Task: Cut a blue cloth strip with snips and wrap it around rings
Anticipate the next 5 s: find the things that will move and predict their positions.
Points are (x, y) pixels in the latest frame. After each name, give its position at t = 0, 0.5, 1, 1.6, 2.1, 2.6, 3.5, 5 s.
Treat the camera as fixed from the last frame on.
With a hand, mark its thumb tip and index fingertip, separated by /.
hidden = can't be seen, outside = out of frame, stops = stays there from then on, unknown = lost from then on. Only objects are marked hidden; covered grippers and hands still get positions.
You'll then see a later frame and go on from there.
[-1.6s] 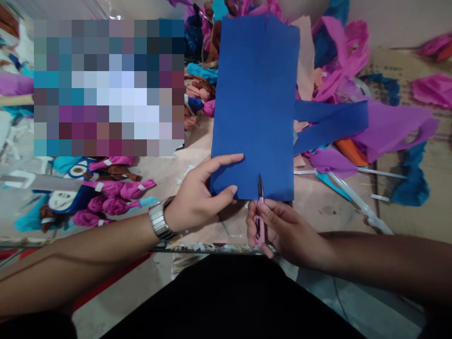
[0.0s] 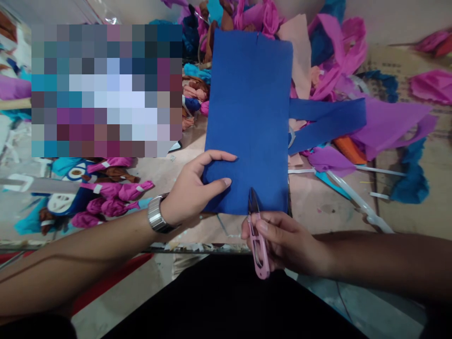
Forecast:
blue cloth sheet: (249, 122) (250, 123) (251, 124) (250, 122) (251, 125) (251, 125) (253, 129) (251, 132)
pink thread snips: (258, 234) (257, 227) (257, 225) (288, 259) (270, 223) (266, 242) (259, 237) (261, 220)
left hand: (231, 179)/(234, 159) (232, 180)/(234, 162) (232, 179)/(234, 162) (231, 179)/(233, 160) (234, 182)/(234, 163) (234, 177)/(232, 160) (242, 182)/(237, 165) (241, 187)/(236, 174)
right hand: (252, 219)/(243, 239) (254, 216)/(241, 232) (251, 215)/(245, 230) (299, 273)/(279, 283) (270, 217)/(260, 230) (261, 230)/(252, 248) (251, 224)/(245, 241) (257, 210)/(258, 227)

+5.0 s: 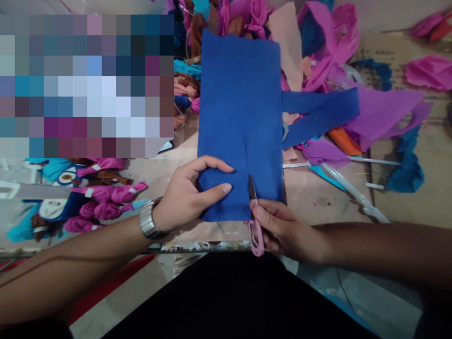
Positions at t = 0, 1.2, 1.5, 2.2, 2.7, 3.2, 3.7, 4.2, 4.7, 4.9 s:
blue cloth sheet: (241, 127) (239, 126) (240, 127) (245, 132) (245, 133) (247, 140) (247, 143) (247, 143) (248, 150) (248, 151)
pink thread snips: (255, 216) (255, 218) (256, 218) (258, 211) (257, 212) (258, 209) (259, 210) (259, 209) (262, 207) (261, 205)
left hand: (234, 184)/(229, 171) (232, 183)/(229, 171) (232, 184)/(229, 172) (236, 190)/(232, 177) (230, 173)/(228, 155) (236, 184)/(234, 161) (236, 188)/(236, 163) (236, 188)/(235, 162) (239, 195)/(234, 150) (240, 198)/(238, 158)
right hand: (249, 206)/(253, 223) (248, 208)/(249, 226) (250, 206)/(253, 225) (252, 199)/(258, 221) (251, 201)/(258, 221) (254, 197)/(257, 221) (253, 200)/(258, 222) (252, 199)/(259, 220) (259, 195)/(259, 217) (259, 193)/(263, 218)

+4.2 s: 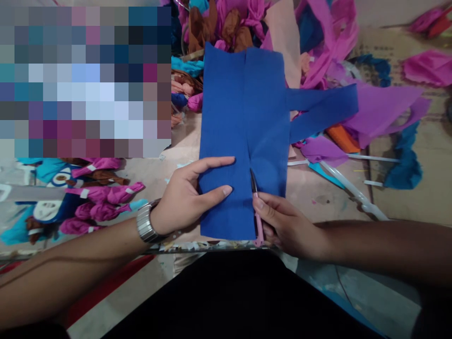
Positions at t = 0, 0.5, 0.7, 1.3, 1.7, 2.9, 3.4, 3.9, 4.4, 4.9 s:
blue cloth sheet: (244, 141) (246, 148) (246, 149) (246, 150) (244, 152) (240, 160) (240, 168) (238, 169) (239, 171) (239, 174)
left hand: (234, 187)/(233, 160) (237, 194)/(232, 148) (238, 197)/(236, 157) (238, 197)/(236, 157) (232, 174)/(228, 147) (234, 186)/(233, 163) (236, 190)/(234, 156) (234, 192)/(232, 154) (237, 196)/(231, 144) (239, 207)/(235, 152)

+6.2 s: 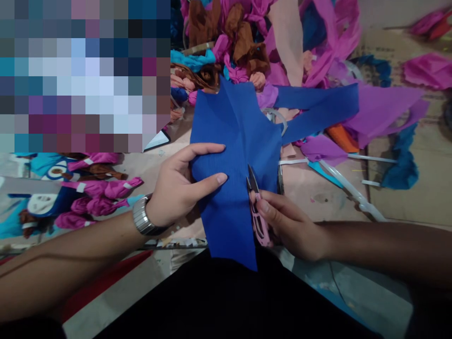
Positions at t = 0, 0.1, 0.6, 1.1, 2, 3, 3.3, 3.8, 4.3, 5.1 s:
pink thread snips: (257, 206) (258, 206) (258, 205) (258, 203) (258, 202) (259, 199) (258, 199) (261, 197) (261, 197) (248, 213)
left hand: (228, 178)/(221, 149) (229, 178)/(223, 148) (230, 181)/(224, 151) (231, 181)/(224, 152) (233, 180)/(225, 154) (239, 191)/(232, 149) (238, 191)/(232, 149) (240, 197)/(235, 150) (241, 199)/(236, 151) (221, 170)/(212, 146)
right hand: (254, 199)/(254, 218) (255, 200)/(253, 218) (254, 197)/(254, 218) (255, 195)/(254, 219) (253, 193)/(253, 216) (255, 189)/(254, 214) (255, 190)/(254, 214) (257, 188)/(255, 213) (257, 187)/(257, 216) (246, 215)/(250, 235)

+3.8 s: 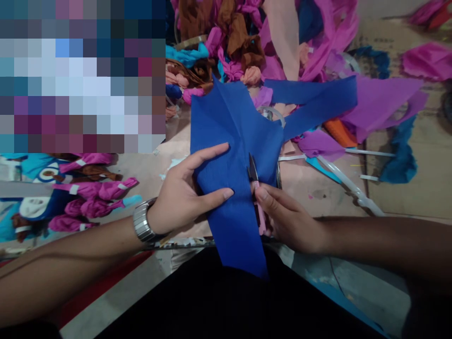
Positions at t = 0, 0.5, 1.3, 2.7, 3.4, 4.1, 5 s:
blue cloth sheet: (237, 168) (238, 168) (225, 168) (207, 133) hidden (238, 168) (228, 172)
pink thread snips: (257, 195) (257, 195) (245, 212) (246, 209) (397, 149) (254, 191) (251, 209)
left hand: (236, 195)/(230, 147) (238, 198)/(231, 149) (217, 168)/(206, 144) (217, 166)/(192, 97) unknown
right hand: (253, 185)/(252, 211) (252, 185)/(254, 214) (242, 213)/(247, 234) (237, 211)/(245, 228) (442, 85)/(348, 132) (250, 176)/(233, 184) (243, 198)/(233, 208)

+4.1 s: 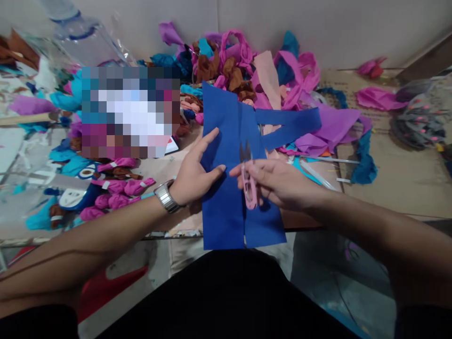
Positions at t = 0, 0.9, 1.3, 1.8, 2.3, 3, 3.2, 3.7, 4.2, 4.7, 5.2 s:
blue cloth sheet: (237, 168) (230, 170) (226, 175) (232, 177) (236, 173) (235, 166) (235, 166) (236, 166) (234, 165) (232, 163) (232, 161)
pink thread snips: (249, 176) (247, 194) (247, 189) (247, 199) (248, 194) (248, 189) stops
left hand: (230, 167)/(221, 129) (220, 162)/(216, 129) (215, 159)/(217, 131) (227, 176)/(221, 132) (231, 191)/(225, 131) (230, 192)/(224, 131) (232, 193)/(225, 131) (232, 196)/(224, 131) (231, 193)/(226, 131) (229, 191)/(220, 127) (229, 188)/(217, 127)
right hand: (245, 162)/(234, 174) (241, 183)/(234, 195) (245, 186)/(236, 195) (239, 205)/(247, 207) (242, 198)/(246, 204) (240, 189)/(249, 199) (240, 190)/(250, 199) (237, 189)/(249, 200) (243, 182)/(249, 199) stops

